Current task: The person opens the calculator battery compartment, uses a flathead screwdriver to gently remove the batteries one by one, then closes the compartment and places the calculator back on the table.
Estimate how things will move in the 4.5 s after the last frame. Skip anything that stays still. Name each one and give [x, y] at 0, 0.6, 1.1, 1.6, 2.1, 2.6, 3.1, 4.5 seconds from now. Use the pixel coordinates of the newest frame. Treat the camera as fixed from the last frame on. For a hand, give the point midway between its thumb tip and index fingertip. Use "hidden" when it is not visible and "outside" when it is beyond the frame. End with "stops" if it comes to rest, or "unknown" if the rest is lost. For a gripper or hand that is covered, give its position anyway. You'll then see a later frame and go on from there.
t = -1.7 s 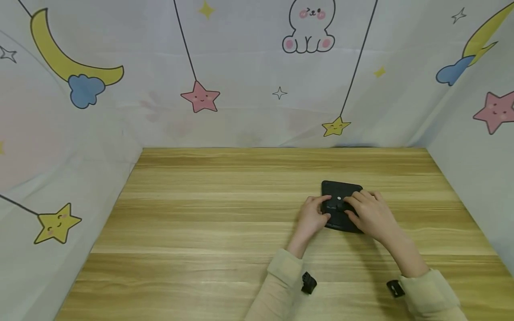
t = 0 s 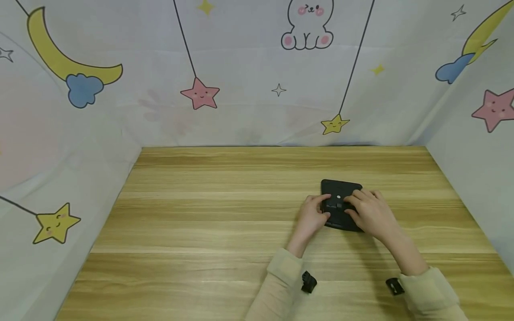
right hand: [339, 206] [339, 205] [339, 205] [339, 205] [339, 205] [342, 206] [350, 209] [355, 206]

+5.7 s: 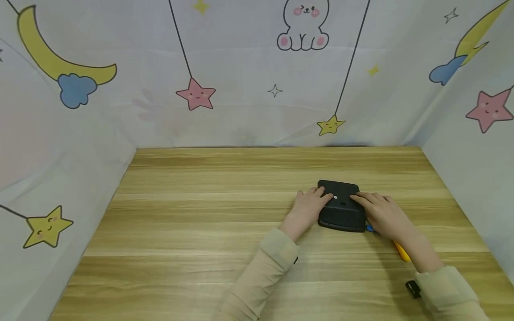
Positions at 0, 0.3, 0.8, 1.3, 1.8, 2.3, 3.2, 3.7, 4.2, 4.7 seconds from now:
black desktop calculator: [341, 206] [341, 207] [343, 207] [343, 207] [346, 206] [348, 205] stops
right hand: [351, 203] [352, 203] [356, 204] [357, 206] [360, 205] [361, 203] [365, 200] [364, 198] [365, 196] [365, 194]

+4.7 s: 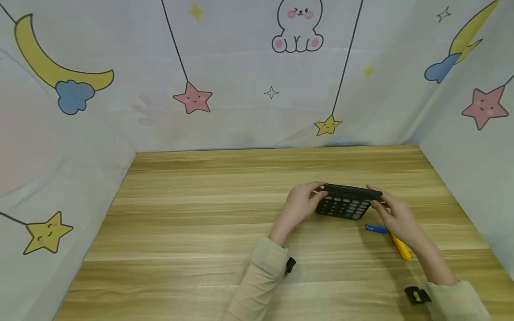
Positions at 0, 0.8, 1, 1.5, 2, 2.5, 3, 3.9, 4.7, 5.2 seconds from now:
right hand: [363, 193] [360, 193] [362, 190] [361, 192] [360, 189] [358, 189] [357, 190] [354, 191] stops

